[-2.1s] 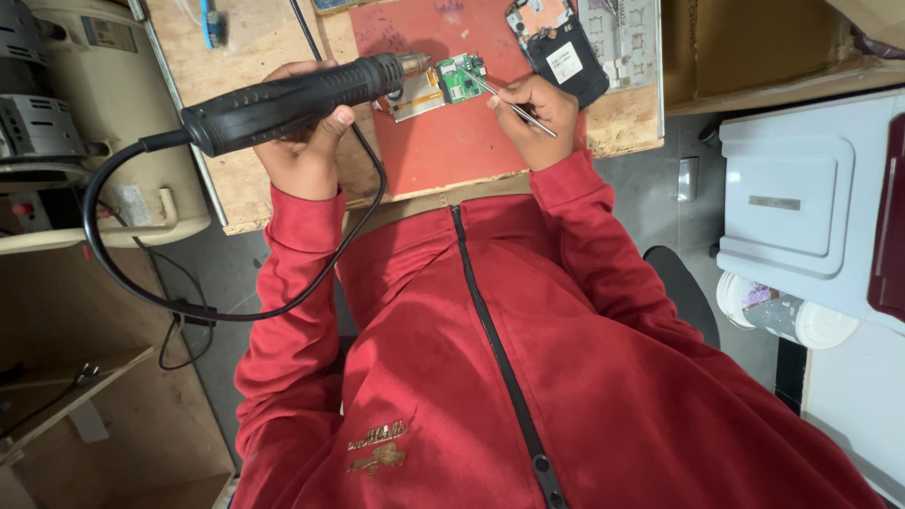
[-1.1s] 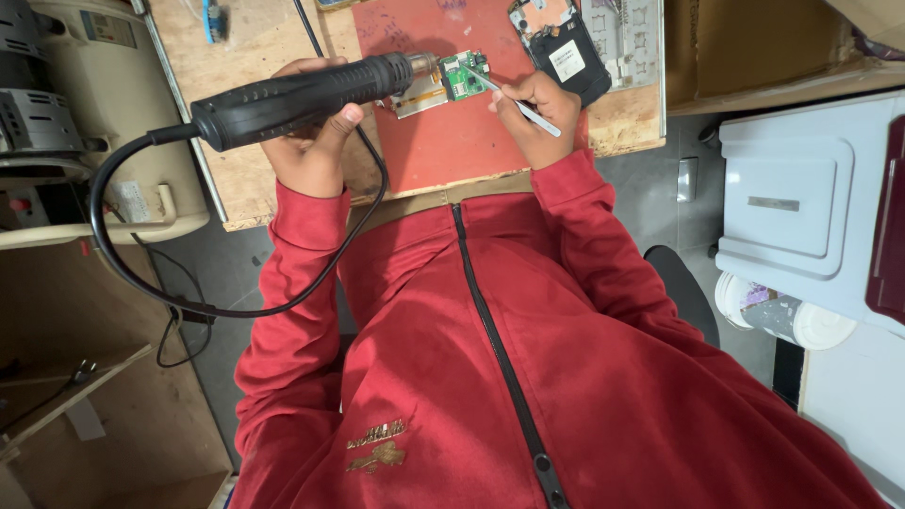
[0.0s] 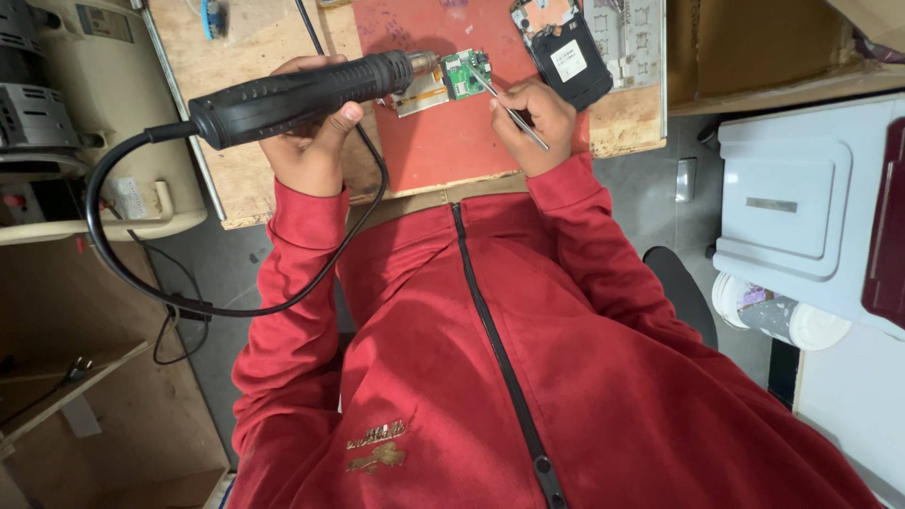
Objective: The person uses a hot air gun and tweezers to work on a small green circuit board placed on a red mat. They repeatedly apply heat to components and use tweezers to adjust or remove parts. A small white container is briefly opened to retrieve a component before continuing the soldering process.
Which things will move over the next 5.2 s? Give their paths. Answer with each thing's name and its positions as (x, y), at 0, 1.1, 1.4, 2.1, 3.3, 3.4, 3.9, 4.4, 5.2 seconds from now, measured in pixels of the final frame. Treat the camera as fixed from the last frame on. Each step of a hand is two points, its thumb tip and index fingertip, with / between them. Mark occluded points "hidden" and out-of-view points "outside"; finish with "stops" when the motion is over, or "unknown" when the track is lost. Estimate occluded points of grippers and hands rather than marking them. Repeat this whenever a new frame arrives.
black hot air gun: (300, 98) (286, 98) (280, 98) (283, 101) (326, 87) (330, 81) (343, 68) (329, 65) (328, 65)
left hand: (363, 107)/(316, 62) (358, 110)/(304, 61) (349, 105)/(296, 60) (355, 108)/(300, 63) (386, 108)/(345, 60) (392, 102)/(352, 54) (402, 92)/(367, 48) (392, 87)/(352, 42) (394, 86)/(351, 40)

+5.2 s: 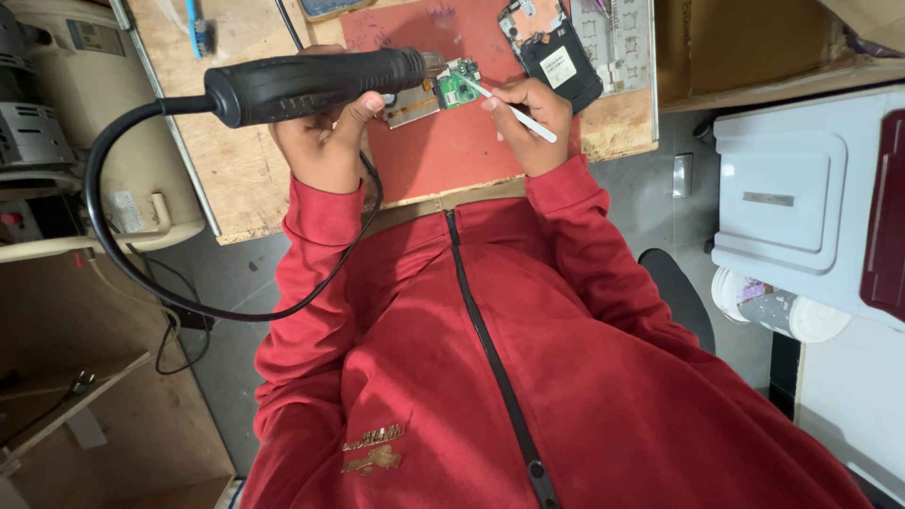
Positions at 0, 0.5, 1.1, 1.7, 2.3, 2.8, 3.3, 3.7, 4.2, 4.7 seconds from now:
black hot air gun: (315, 81) (316, 82) (315, 83) (310, 83) (306, 81) (304, 82) (304, 84) (303, 83) (297, 80) (293, 75)
left hand: (382, 98)/(337, 55) (382, 98)/(340, 59) (380, 100)/(341, 61) (377, 98)/(334, 59) (377, 96)/(329, 52) stops
right hand: (494, 100)/(495, 98) (495, 101)/(496, 102) (489, 109)/(499, 104) (500, 106)/(502, 102) (505, 96)/(513, 90) (504, 100)/(510, 97) (501, 100)/(508, 97) (501, 102)/(505, 99) (500, 108)/(505, 102) (491, 124)/(497, 120)

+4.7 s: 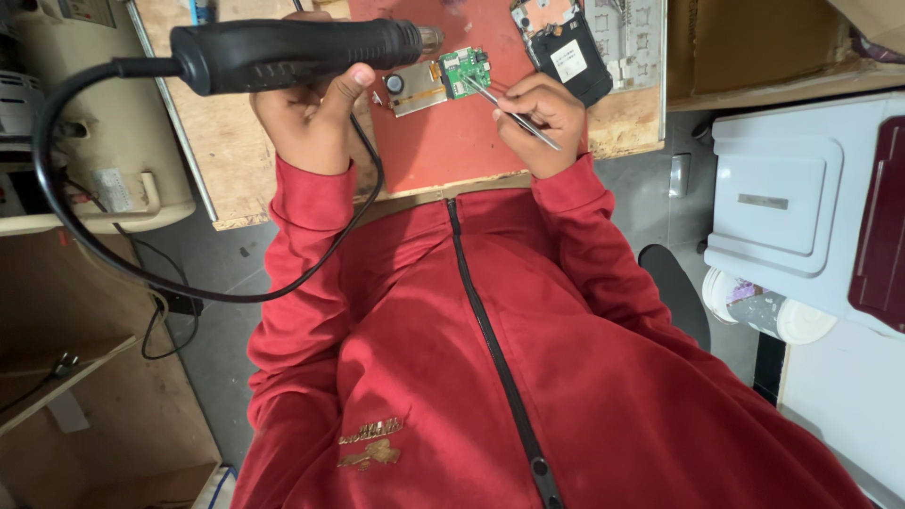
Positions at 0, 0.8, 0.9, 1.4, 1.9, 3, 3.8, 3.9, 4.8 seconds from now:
black hot air gun: (294, 51) (295, 49) (295, 50) (293, 51) (291, 50) (308, 53) (316, 52) (312, 51) (301, 48)
left hand: (373, 70)/(326, 30) (363, 70)/(333, 35) (362, 71)/(336, 40) (361, 71)/(332, 38) (360, 72)/(328, 37) (374, 71)/(351, 52) (376, 72)/(352, 55) (374, 70)/(350, 53) (362, 65)/(342, 55)

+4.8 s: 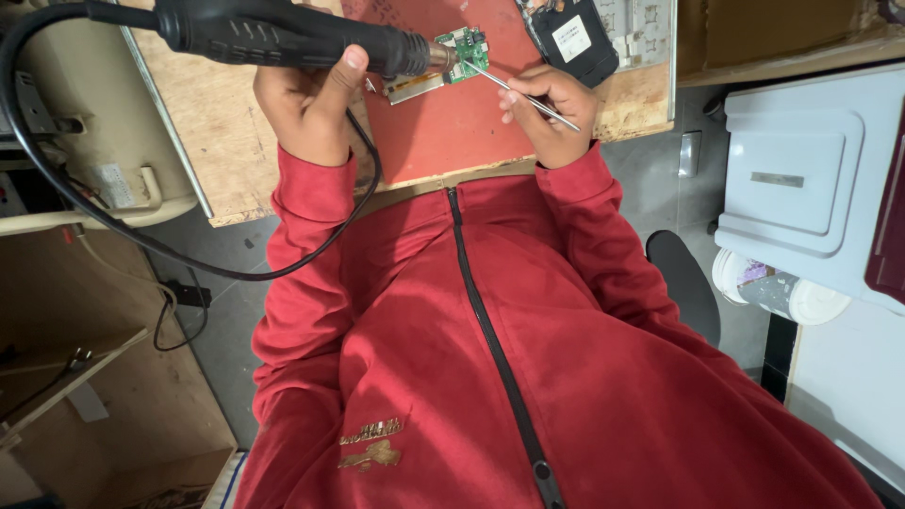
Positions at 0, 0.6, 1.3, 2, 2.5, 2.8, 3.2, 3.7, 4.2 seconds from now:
left hand: (357, 52)/(336, 41) (359, 47)/(338, 39) (358, 49)/(334, 36) (338, 43)/(317, 28) (329, 39)/(312, 28) (330, 39)/(315, 29) stops

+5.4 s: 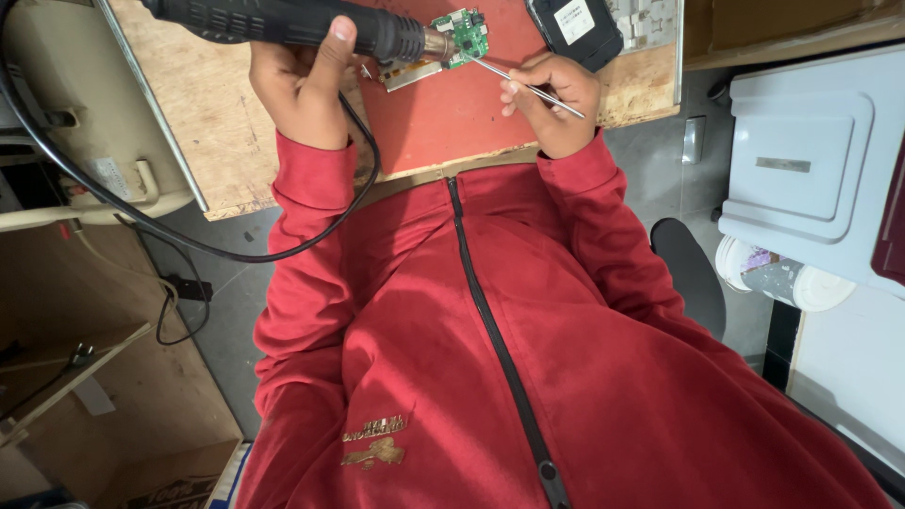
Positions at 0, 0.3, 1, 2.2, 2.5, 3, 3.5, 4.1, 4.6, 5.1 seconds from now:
black hot air gun: (290, 20) (297, 22) (293, 22) (287, 14) (289, 15) (295, 17) (304, 21) (316, 30) (305, 26) (287, 22)
left hand: (341, 26)/(314, 12) (352, 28)/(325, 16) (350, 29)/(322, 16) (350, 30)/(326, 19) (351, 31)/(326, 19) (355, 33)/(331, 21) (369, 38)/(342, 27) (389, 51)/(360, 42) (383, 48)/(356, 43) (368, 39)/(342, 40)

